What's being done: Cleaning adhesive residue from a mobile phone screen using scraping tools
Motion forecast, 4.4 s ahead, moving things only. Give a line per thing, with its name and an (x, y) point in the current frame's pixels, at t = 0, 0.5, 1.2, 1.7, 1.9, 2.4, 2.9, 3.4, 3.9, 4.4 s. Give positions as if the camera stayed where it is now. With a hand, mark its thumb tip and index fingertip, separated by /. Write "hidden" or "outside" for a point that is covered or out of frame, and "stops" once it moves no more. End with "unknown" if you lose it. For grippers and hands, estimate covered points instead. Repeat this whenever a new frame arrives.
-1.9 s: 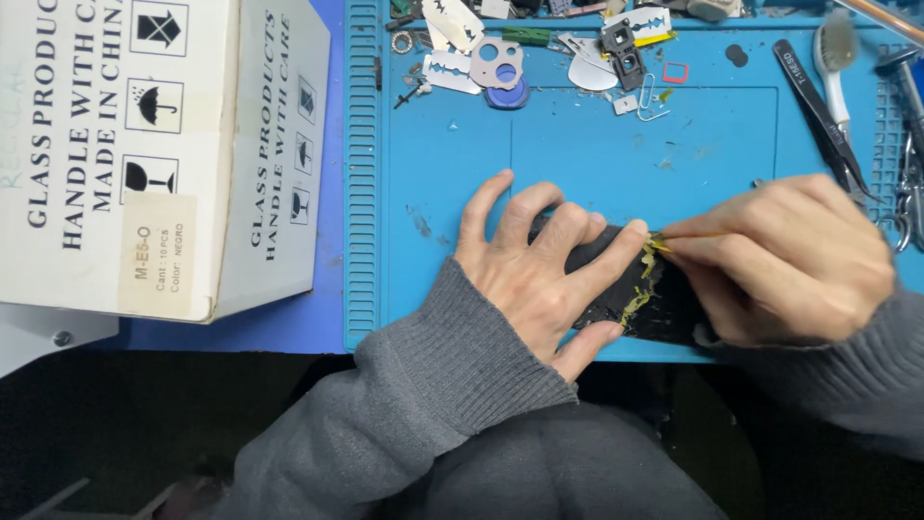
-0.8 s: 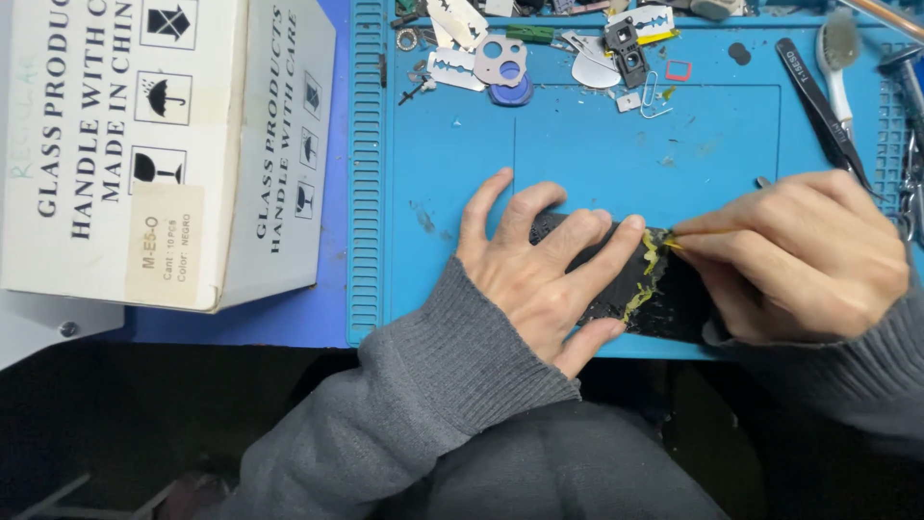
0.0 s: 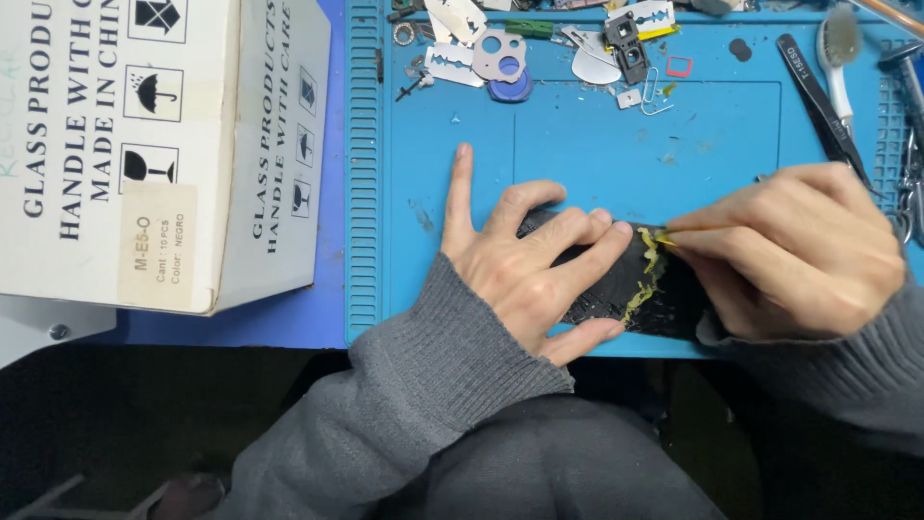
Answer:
yellow plastic film: (667, 240) (654, 236) (669, 240) (667, 240) (653, 235) (649, 234) (662, 235) (692, 232) (684, 249) (675, 248)
right hand: (695, 250)/(675, 240) (683, 244)/(664, 235) (680, 230)/(676, 239) (683, 238)/(673, 239) (678, 241)/(662, 238) (667, 231)/(659, 232) (680, 230)/(675, 239) (702, 223)/(701, 231) (694, 245)/(697, 252) (677, 255)/(683, 249)

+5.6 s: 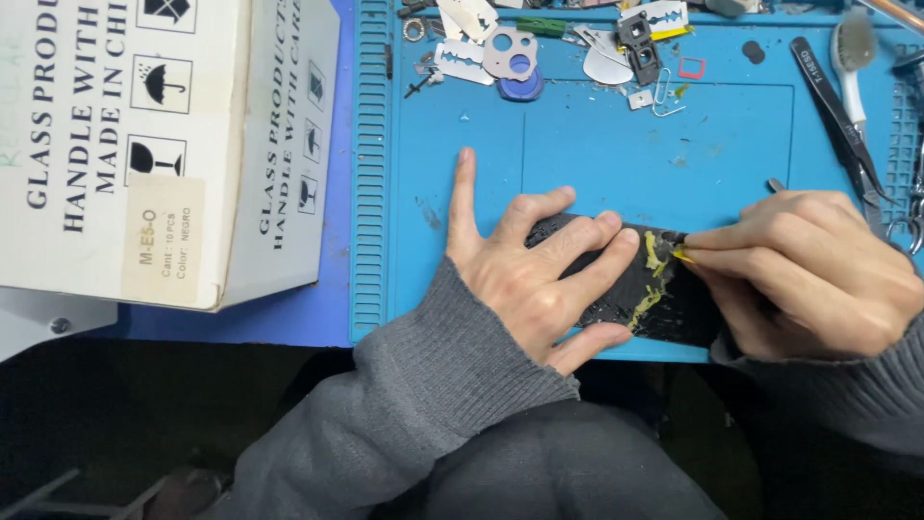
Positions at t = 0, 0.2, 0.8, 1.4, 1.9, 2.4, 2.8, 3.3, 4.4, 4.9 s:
yellow plastic film: (681, 256) (661, 251) (682, 252) (682, 256) (666, 257) (672, 260) (669, 264) (666, 259) (683, 265) (681, 267)

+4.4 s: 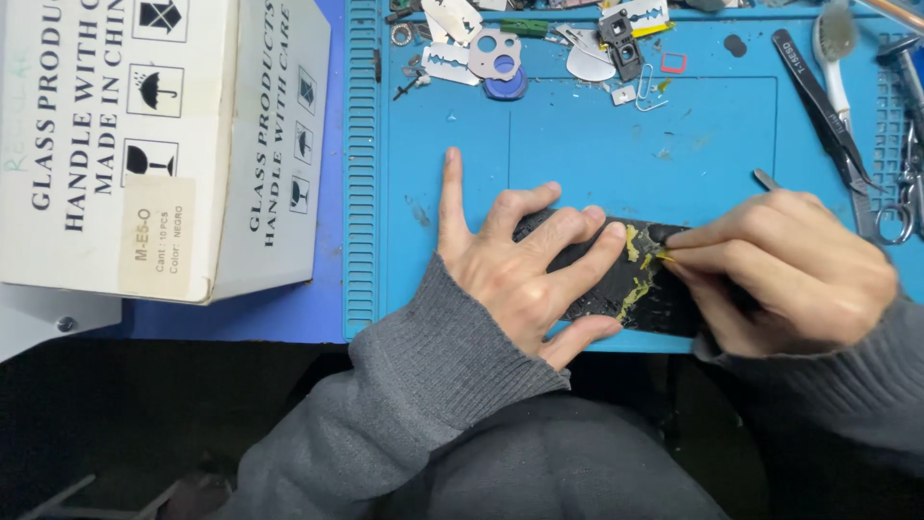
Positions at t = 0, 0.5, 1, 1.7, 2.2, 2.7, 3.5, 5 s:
yellow plastic film: (664, 257) (662, 260) (644, 254) (658, 258) (645, 251) (645, 252) (660, 256) (661, 262)
right hand: (670, 259)/(674, 250) (674, 266)/(672, 256) (651, 251)/(651, 247) (670, 262)/(668, 252) (658, 250)/(654, 247) (662, 259)/(653, 248) (670, 261)/(667, 251) (670, 269)/(668, 259)

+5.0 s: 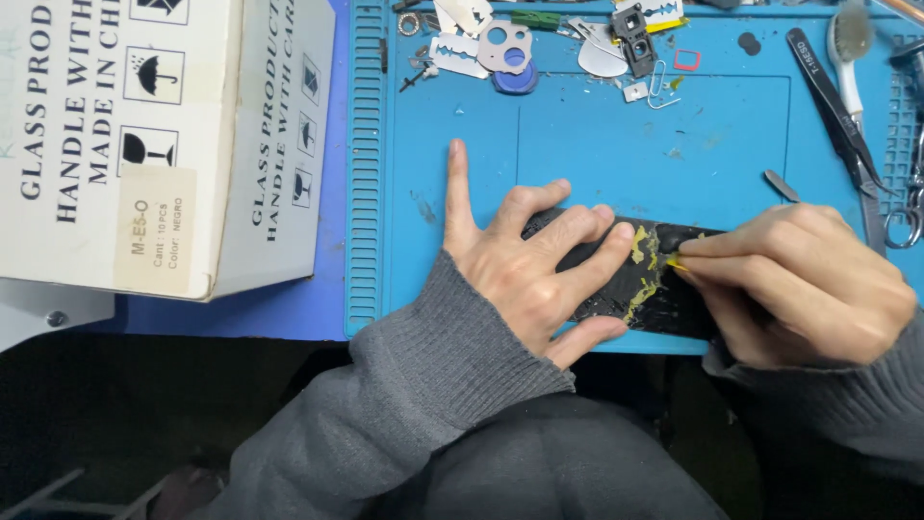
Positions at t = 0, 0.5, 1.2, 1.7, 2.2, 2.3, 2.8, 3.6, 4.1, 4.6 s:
yellow plastic film: (676, 263) (663, 267) (676, 267) (685, 266) (658, 266) (678, 271) (654, 266) (667, 273) (677, 277) (664, 273)
right hand: (685, 270)/(682, 259) (678, 267)/(674, 259) (684, 264)/(682, 261) (698, 259)/(695, 264) (670, 271)/(672, 262) (685, 280)/(687, 268) (666, 275)/(671, 264) (673, 275)/(679, 267) (685, 289)/(688, 274) (678, 284)/(675, 268)

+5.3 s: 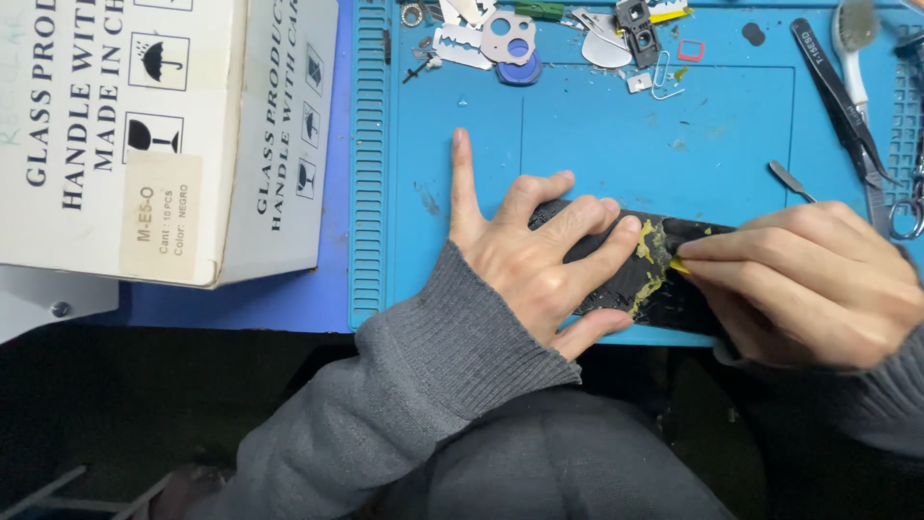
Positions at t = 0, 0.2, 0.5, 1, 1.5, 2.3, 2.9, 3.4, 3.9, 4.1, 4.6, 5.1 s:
yellow plastic film: (679, 266) (676, 268) (675, 267) (655, 264) (667, 264) (673, 263) (711, 254) (794, 207) (810, 137) stops
left hand: (640, 323)/(634, 229) (642, 322)/(635, 226) (643, 323)/(637, 226) (639, 326)/(636, 227) (637, 323)/(634, 225) (636, 329)/(636, 227) (653, 318)/(632, 227) (654, 331)/(640, 215) (640, 332)/(655, 234) (645, 333)/(656, 239) (641, 318)/(643, 229) (648, 317)/(645, 226)
right hand: (685, 269)/(689, 266) (705, 277)/(686, 269) (696, 276)/(689, 266) (669, 266)/(672, 259) (681, 262)/(679, 257) (686, 270)/(680, 253) (717, 254)/(718, 254) (772, 220)/(826, 125) (700, 259)/(724, 217) (631, 243)/(657, 187) (733, 237)/(739, 224) (703, 242)/(703, 222)

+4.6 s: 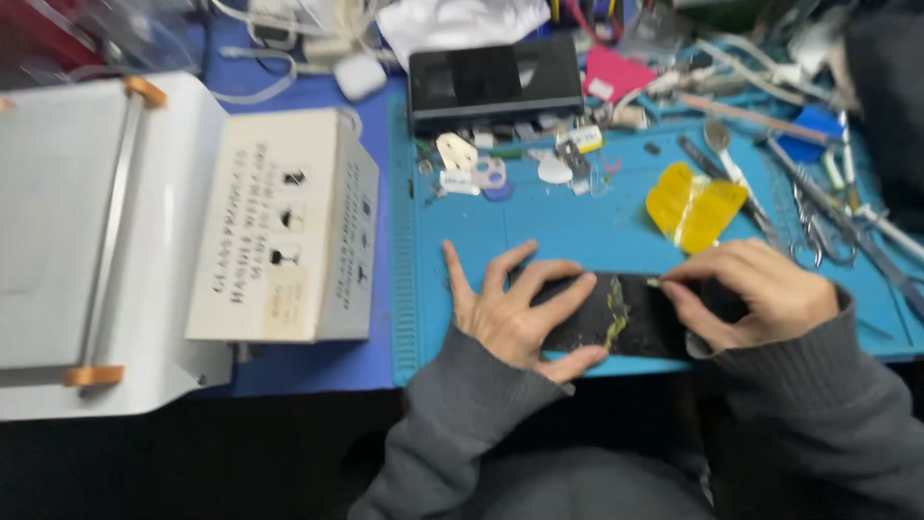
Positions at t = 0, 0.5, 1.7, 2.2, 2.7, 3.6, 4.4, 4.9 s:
left hand: (606, 350)/(590, 284) (610, 349)/(592, 282) (610, 351)/(587, 284) (612, 348)/(584, 282) (609, 351)/(584, 283) (612, 353)/(584, 280) (586, 338)/(585, 282) (586, 336)/(585, 282)
right hand: (667, 284)/(669, 274) (647, 291)/(641, 276) (631, 319)/(609, 311) (652, 342)/(628, 315) (656, 285)/(666, 286) (660, 348)/(629, 319) (642, 352)/(611, 332) (612, 308)/(624, 306)

